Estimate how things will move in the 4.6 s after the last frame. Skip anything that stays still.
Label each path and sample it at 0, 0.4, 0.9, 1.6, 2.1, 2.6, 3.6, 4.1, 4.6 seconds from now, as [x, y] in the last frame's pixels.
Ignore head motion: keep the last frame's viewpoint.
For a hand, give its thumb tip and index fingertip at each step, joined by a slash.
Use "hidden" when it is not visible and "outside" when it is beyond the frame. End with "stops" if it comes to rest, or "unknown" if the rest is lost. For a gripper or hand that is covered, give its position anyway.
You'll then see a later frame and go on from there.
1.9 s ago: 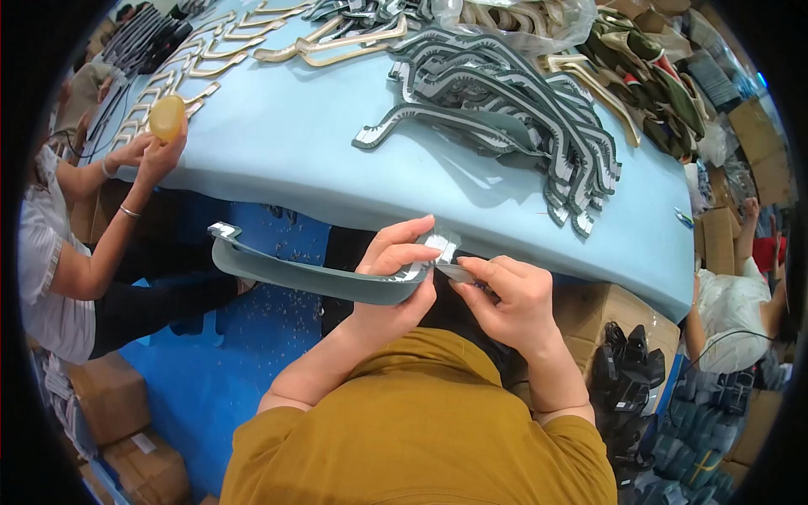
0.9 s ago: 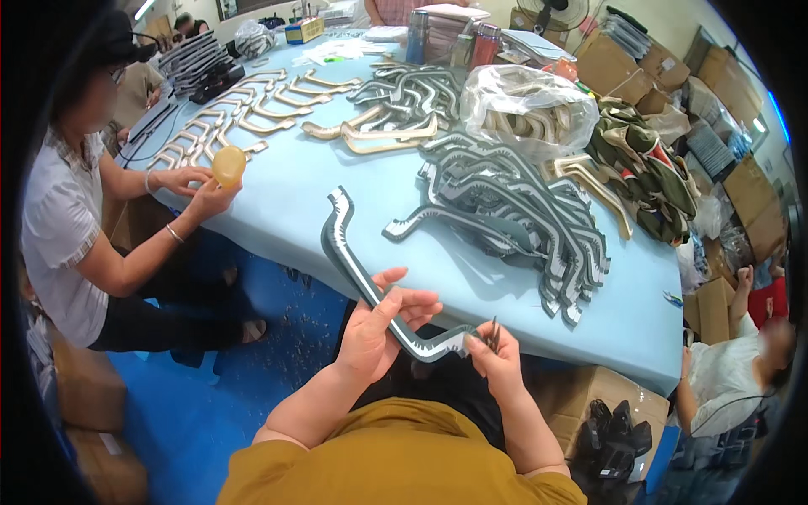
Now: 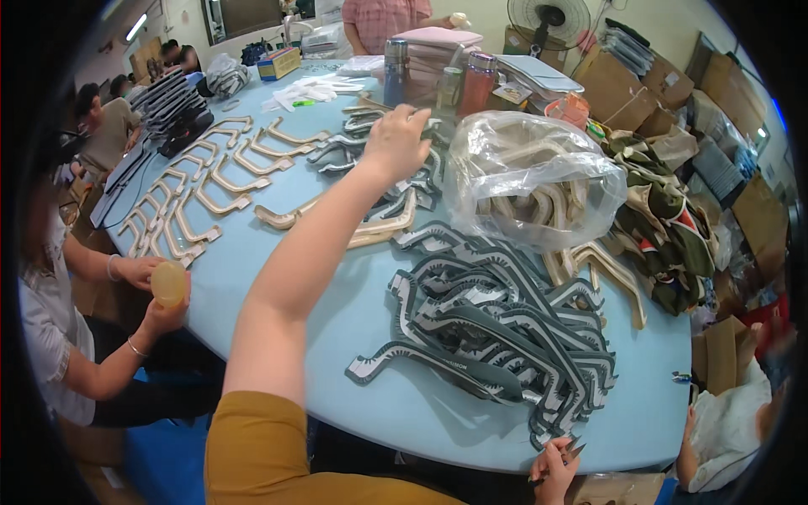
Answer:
small thread snips: [567, 456] [562, 451] [557, 446] [536, 445] [535, 447] [553, 438] [548, 446] [550, 457] [541, 454]
curved dark green and white trim strip: [454, 366] [454, 366] [454, 366] [454, 366] [454, 366] [454, 366] [454, 366] [460, 357] [378, 462]
left hand: [425, 143]/[426, 114] [360, 244]/[361, 214] [305, 340]/[296, 325] [286, 321]/[285, 306] [282, 336]/[279, 324] [309, 329]/[308, 320] [310, 327]/[298, 314] [508, 393]/[516, 385] [478, 452]/[472, 438]
right hand: [551, 447]/[549, 443] [541, 443]/[538, 445] [542, 437]/[535, 438] [524, 440]/[517, 447] [524, 437]/[517, 443] [549, 424]/[539, 429] [547, 434]/[533, 437] [541, 452]/[528, 455] [530, 450]/[519, 458]

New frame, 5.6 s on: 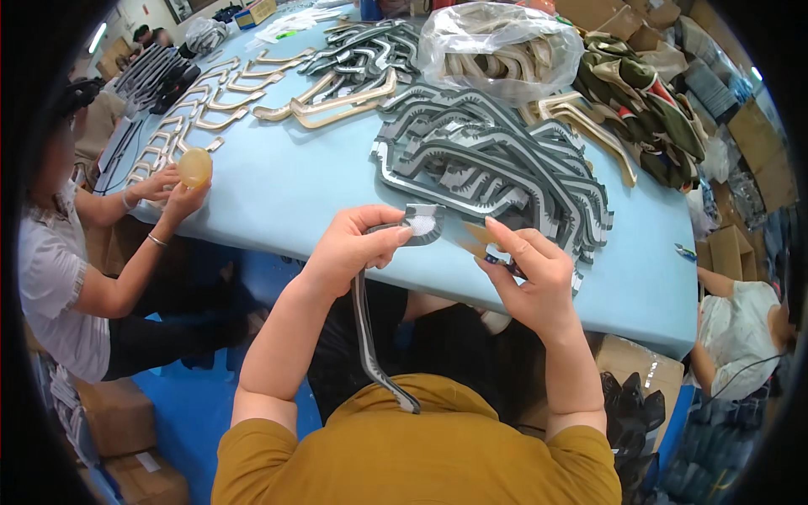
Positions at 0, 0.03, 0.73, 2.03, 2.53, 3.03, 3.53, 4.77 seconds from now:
small thread snips: [492, 251] [493, 250] [481, 263] [471, 244] [475, 230] [447, 225] [450, 234] [437, 236]
curved dark green and white trim strip: [360, 303] [362, 304] [381, 329] [357, 313] [355, 293] [334, 298] [345, 304] [361, 305]
left hand: [407, 231]/[409, 221] [408, 235]/[410, 224] [412, 262]/[416, 250] [400, 252]/[404, 235] [376, 227]/[382, 215] [375, 233]/[379, 218] [385, 245]/[394, 231] [408, 246]/[413, 230]
right hand: [490, 262]/[491, 222] [491, 261]/[492, 221] [487, 271]/[488, 235] [479, 251]/[468, 226] [463, 241]/[464, 209] [449, 237]/[439, 199] [455, 243]/[447, 212] [454, 248]/[446, 216]

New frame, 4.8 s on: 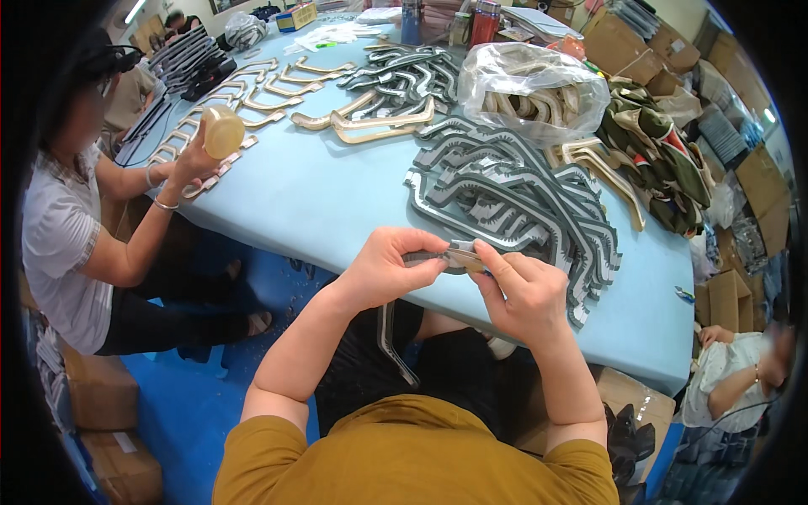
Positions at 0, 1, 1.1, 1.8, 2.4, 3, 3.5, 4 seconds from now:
small thread snips: [471, 261] [519, 253] [520, 250] [505, 283] [493, 285] [532, 285] [520, 277] [571, 324]
curved dark green and white trim strip: [385, 318] [421, 345] [419, 344] [421, 340] [418, 348] [424, 346] [433, 352] [412, 351]
left hand: [442, 268]/[448, 254] [459, 279]/[461, 273] [454, 270]/[455, 267] [441, 264]/[450, 254] [452, 277]/[462, 262] [463, 277]/[471, 262] [481, 301]/[487, 288] [398, 342]/[410, 325]
right hand: [483, 274]/[482, 245] [492, 258]/[487, 266] [496, 250]/[486, 258] [489, 288]/[497, 263] [487, 290]/[495, 259] [508, 288]/[518, 260] [494, 280]/[495, 272] [540, 320]/[540, 320]

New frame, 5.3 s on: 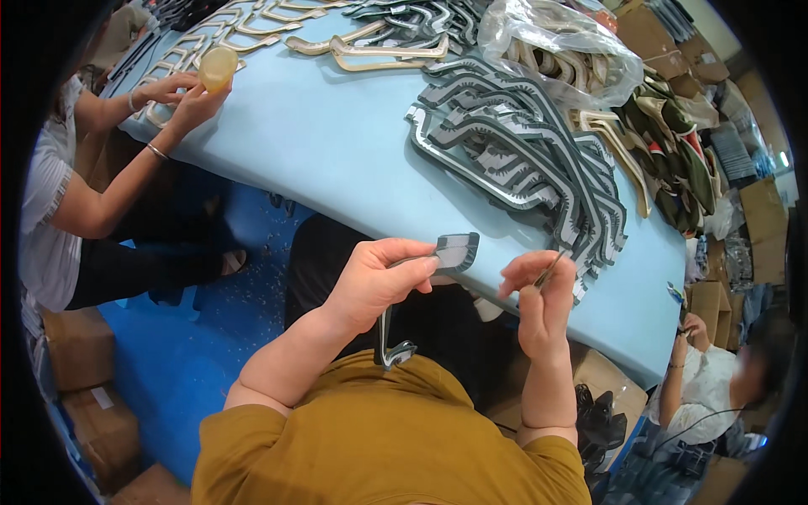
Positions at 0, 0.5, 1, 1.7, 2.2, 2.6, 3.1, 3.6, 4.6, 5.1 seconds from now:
small thread snips: [544, 275] [486, 277] [483, 277] [515, 237] [532, 262] [502, 277] [497, 281] [495, 280] [527, 264] [611, 312]
curved dark green and white trim strip: [383, 322] [381, 329] [385, 334] [419, 302] [430, 313] [420, 326] [412, 327] [413, 330] [439, 305] [405, 6]
left hand: [429, 263]/[440, 254] [438, 268]/[449, 259] [446, 285]/[454, 271] [457, 288]/[459, 256] [466, 276]/[475, 259] [456, 269]/[468, 261] [448, 254]/[458, 252] [450, 260]/[460, 258] [466, 321]/[473, 267] outside
right hand: [517, 283]/[526, 262] [495, 287]/[504, 253] [499, 290]/[499, 266] [496, 253]/[494, 242] [509, 265]/[503, 262] [481, 278]/[478, 278] [496, 288]/[506, 258] [491, 289]/[503, 259] [501, 267]/[499, 267] [612, 296]/[609, 293]

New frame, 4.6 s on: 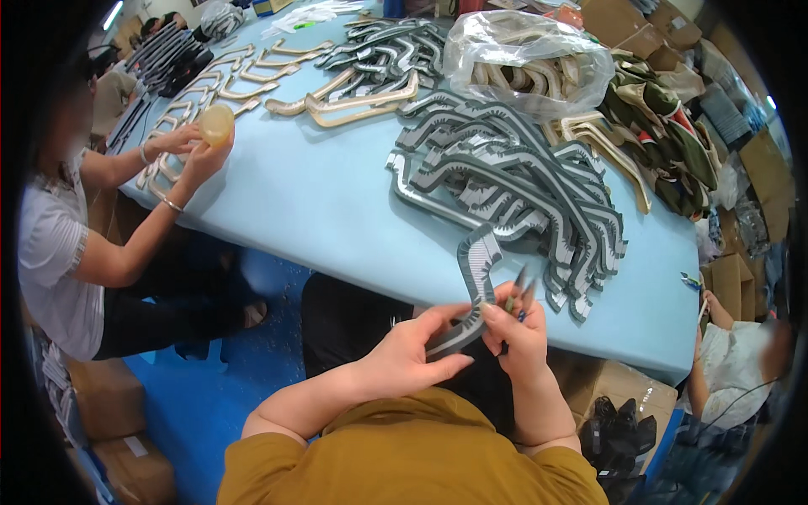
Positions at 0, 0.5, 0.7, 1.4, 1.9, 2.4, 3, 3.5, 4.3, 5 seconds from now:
small thread snips: [518, 300] [621, 324] [619, 327] [613, 313] [615, 321] [502, 295] [487, 297] [473, 298] [474, 300] [508, 297]
curved dark green and white trim strip: [436, 351] [367, 54] hidden hidden hidden hidden hidden hidden hidden hidden
curved dark green and white trim strip: hidden hidden hidden [500, 210] [444, 197] [389, 347] [375, 351] [377, 353] [377, 355] [414, 373]
left hand: [463, 362]/[466, 310] [415, 29]/[394, 13] outside [534, 217]/[536, 200] [489, 212]/[507, 178] [417, 324]/[425, 308] [409, 294]/[426, 284] [417, 289]/[433, 269] [421, 306]/[440, 288] [444, 330]/[439, 297]
right hand: [491, 308]/[490, 307] [620, 307]/[617, 305] [615, 311]/[613, 308] [607, 298]/[602, 297] [608, 303]/[605, 300] [481, 293]/[477, 270] [500, 292]/[509, 263] [488, 310]/[482, 275] [485, 307]/[477, 281] [483, 308]/[483, 303]

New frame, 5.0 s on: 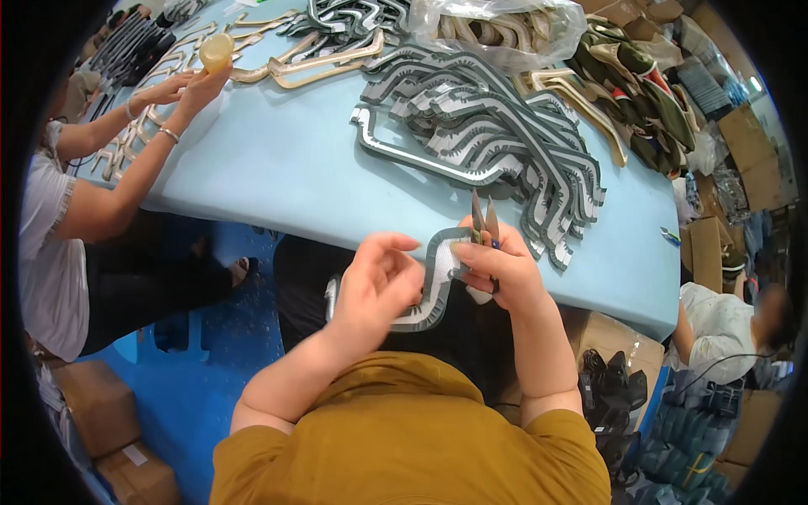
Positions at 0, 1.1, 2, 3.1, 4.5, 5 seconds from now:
small thread snips: [486, 236] [483, 272] [504, 274] [497, 262] [437, 315] [433, 230]
curved dark green and white trim strip: [391, 326] [398, 334] [407, 340] [403, 335] [418, 263] [421, 292]
left hand: [420, 275]/[412, 242] [436, 254]/[444, 245] [453, 294]/[461, 284] [449, 277]/[454, 262] [382, 217]/[374, 205] [430, 365]/[444, 338]
right hand: [461, 249]/[460, 245] [476, 276]/[485, 250] [509, 283]/[511, 256] [494, 272]/[497, 227] [417, 315]/[428, 292] [408, 254]/[395, 254]

